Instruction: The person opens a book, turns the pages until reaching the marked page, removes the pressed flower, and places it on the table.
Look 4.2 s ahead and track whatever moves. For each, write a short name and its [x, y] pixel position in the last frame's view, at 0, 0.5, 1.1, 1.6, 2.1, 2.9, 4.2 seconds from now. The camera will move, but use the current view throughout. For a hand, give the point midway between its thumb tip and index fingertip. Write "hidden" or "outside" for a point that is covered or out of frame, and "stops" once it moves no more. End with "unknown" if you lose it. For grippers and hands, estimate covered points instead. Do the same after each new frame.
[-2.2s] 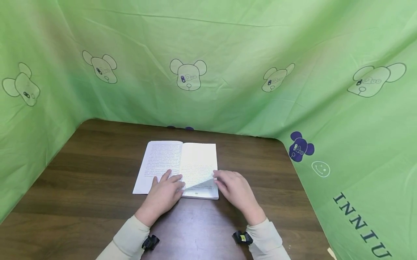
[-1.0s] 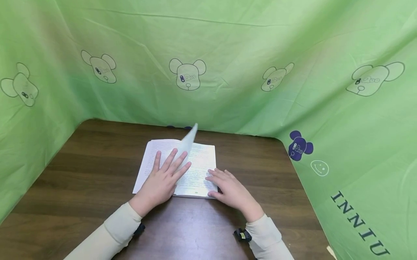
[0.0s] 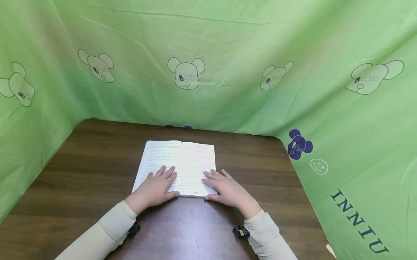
left hand: [189, 182] [189, 184] [190, 184] [195, 188] [195, 185] [186, 166] [187, 181]
right hand: [216, 189] [218, 190] [222, 191] [221, 182] [226, 174] [219, 186] [217, 189]

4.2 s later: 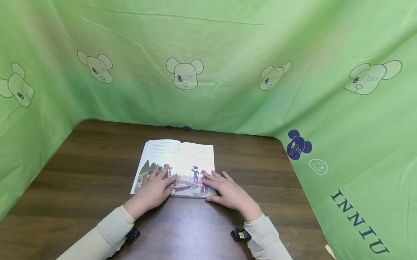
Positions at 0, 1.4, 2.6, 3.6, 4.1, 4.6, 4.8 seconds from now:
left hand: [186, 181] [191, 188] [186, 174] [186, 180] [182, 185] stops
right hand: [215, 189] [220, 186] [222, 176] [217, 188] [218, 189] [219, 191] [221, 193]

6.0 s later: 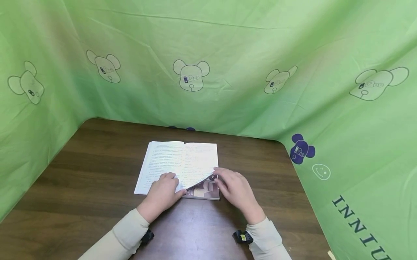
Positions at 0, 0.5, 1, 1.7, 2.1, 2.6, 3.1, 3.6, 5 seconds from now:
left hand: [192, 190] [189, 177] [187, 170] [185, 181] [184, 184] [186, 186] [190, 188] [195, 192] [184, 171]
right hand: [225, 177] [225, 181] [217, 191] [218, 191] [218, 192] [221, 193] [223, 195] [225, 189] [223, 187]

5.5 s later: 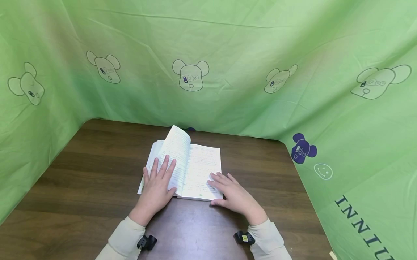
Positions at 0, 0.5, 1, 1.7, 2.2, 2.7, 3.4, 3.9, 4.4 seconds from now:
left hand: [186, 175] [187, 183] [190, 185] [197, 192] [198, 192] [193, 183] [191, 179] [188, 184] [191, 184]
right hand: [220, 192] [221, 192] [222, 193] [225, 190] [226, 183] [228, 176] [222, 192] [223, 193] [227, 195]

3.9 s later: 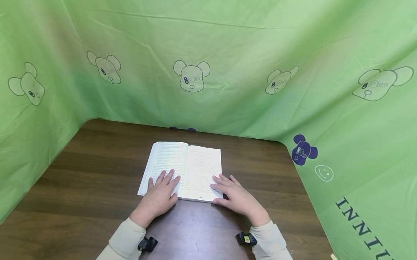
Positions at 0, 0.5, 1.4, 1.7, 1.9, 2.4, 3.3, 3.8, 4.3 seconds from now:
left hand: [189, 185] [192, 186] [199, 193] [196, 189] [196, 188] [190, 175] [192, 184] unknown
right hand: [223, 194] [227, 196] [228, 184] [232, 176] [229, 180] [223, 193] [224, 196] stops

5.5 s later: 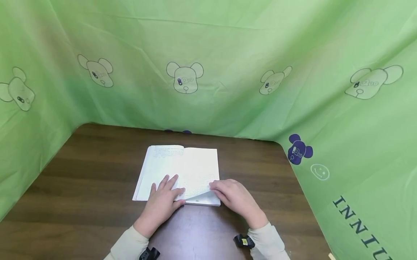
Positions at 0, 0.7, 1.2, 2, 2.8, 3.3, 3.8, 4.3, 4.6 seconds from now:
left hand: [195, 195] [191, 184] [185, 177] [187, 184] [187, 187] [191, 190] [196, 195] [195, 195] [194, 192]
right hand: [223, 189] [223, 184] [219, 196] [220, 196] [222, 198] [224, 199] [224, 193] [222, 189] [225, 180]

